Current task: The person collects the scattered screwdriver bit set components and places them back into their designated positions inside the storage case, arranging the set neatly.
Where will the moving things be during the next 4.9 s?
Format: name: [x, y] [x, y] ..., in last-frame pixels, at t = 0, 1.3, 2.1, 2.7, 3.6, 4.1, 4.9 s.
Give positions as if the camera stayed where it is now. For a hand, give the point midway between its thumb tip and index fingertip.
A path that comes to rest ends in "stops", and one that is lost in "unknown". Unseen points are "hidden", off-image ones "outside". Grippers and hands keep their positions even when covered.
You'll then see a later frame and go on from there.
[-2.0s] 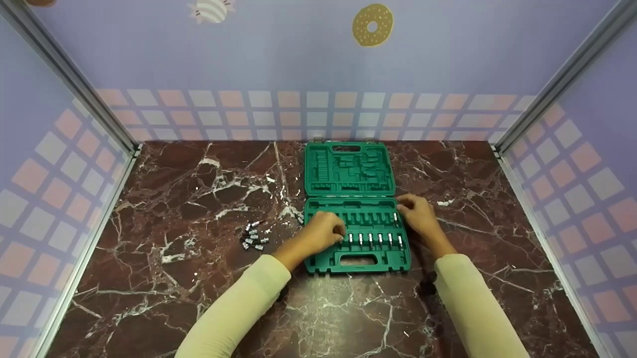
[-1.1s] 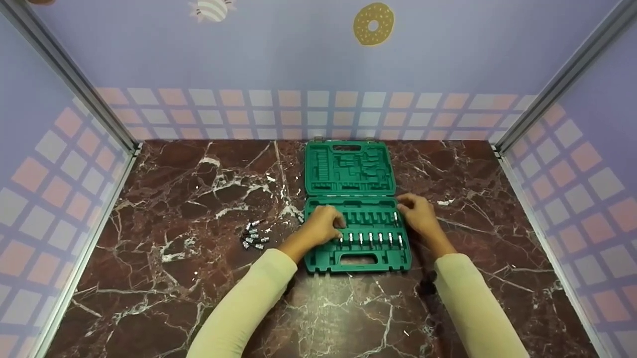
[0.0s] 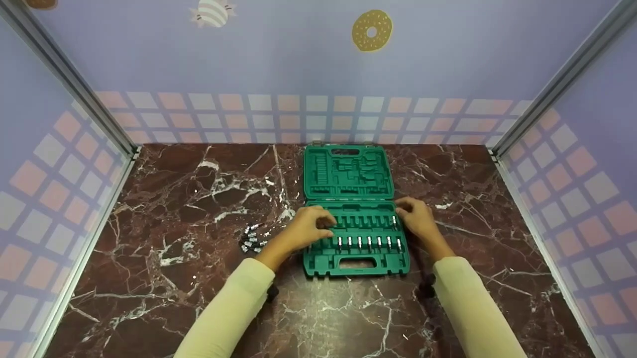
silver bit socket: [246, 231] hidden [245, 231] [246, 229] [242, 226] [249, 220] [285, 215]
left hand: [331, 225] [255, 217] [244, 223] [243, 224] [240, 222] [249, 215] [283, 211]

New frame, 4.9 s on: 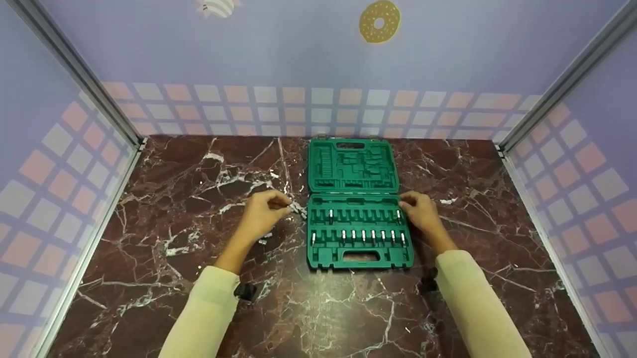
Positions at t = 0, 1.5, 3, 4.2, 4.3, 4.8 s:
silver bit socket: [290, 207] [334, 232] stops
left hand: [287, 203] [333, 226] [333, 224] [291, 206] [285, 205] [264, 212]

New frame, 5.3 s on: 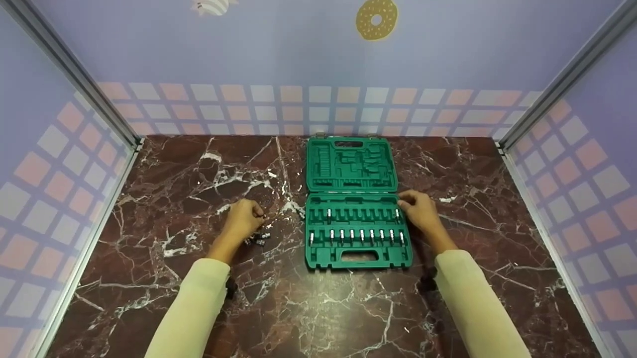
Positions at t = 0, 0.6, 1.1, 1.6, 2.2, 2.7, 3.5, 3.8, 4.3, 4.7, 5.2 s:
silver bit socket: [262, 218] [262, 216] [261, 212] [278, 211] [300, 220] [316, 228] [323, 234] stops
left hand: [259, 213] [258, 211] [258, 209] [276, 208] [299, 216] [316, 225] [321, 227] stops

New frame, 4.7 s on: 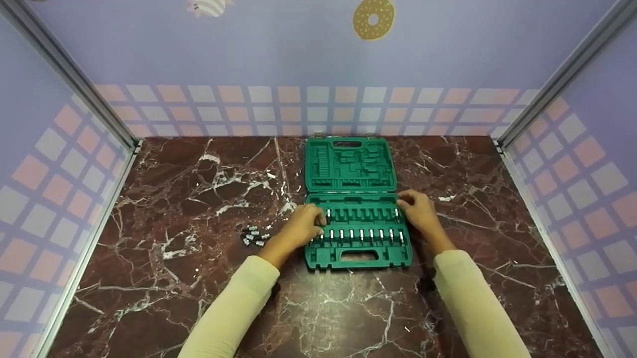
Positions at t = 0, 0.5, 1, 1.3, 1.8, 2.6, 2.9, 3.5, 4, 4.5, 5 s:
silver bit socket: [252, 229] [252, 229] [252, 229] hidden hidden [251, 227] [251, 226] [252, 224] [253, 221] [260, 216] [284, 211]
left hand: [321, 225] [321, 224] [308, 219] [293, 215] [265, 214] [249, 220] [250, 220] [249, 219] [250, 219] [257, 213] [283, 207]

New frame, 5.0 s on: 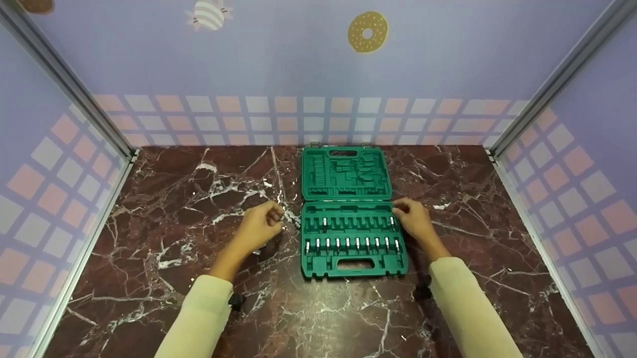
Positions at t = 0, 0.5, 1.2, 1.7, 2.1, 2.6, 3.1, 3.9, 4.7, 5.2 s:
silver bit socket: [281, 220] [310, 216] [349, 212] [371, 214] [381, 217] [384, 219] stops
left hand: [279, 216] [309, 214] [348, 210] [370, 211] [377, 212] [383, 214] [381, 211] [381, 211] [353, 200] [323, 202]

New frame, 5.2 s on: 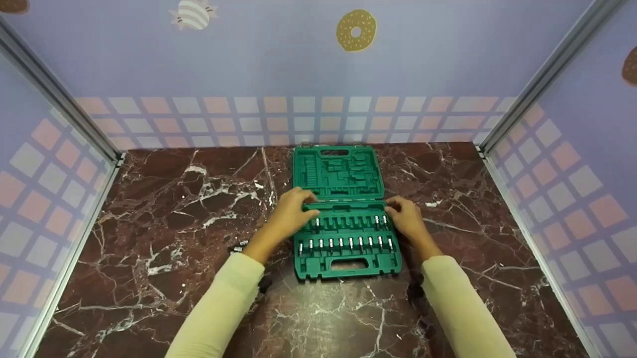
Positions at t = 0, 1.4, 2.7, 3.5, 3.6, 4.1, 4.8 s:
silver bit socket: hidden [247, 242] [243, 239] [257, 221] [261, 219] [281, 218] [323, 215]
left hand: [315, 203] [247, 233] [241, 233] [254, 216] [258, 215] [280, 213] [322, 212]

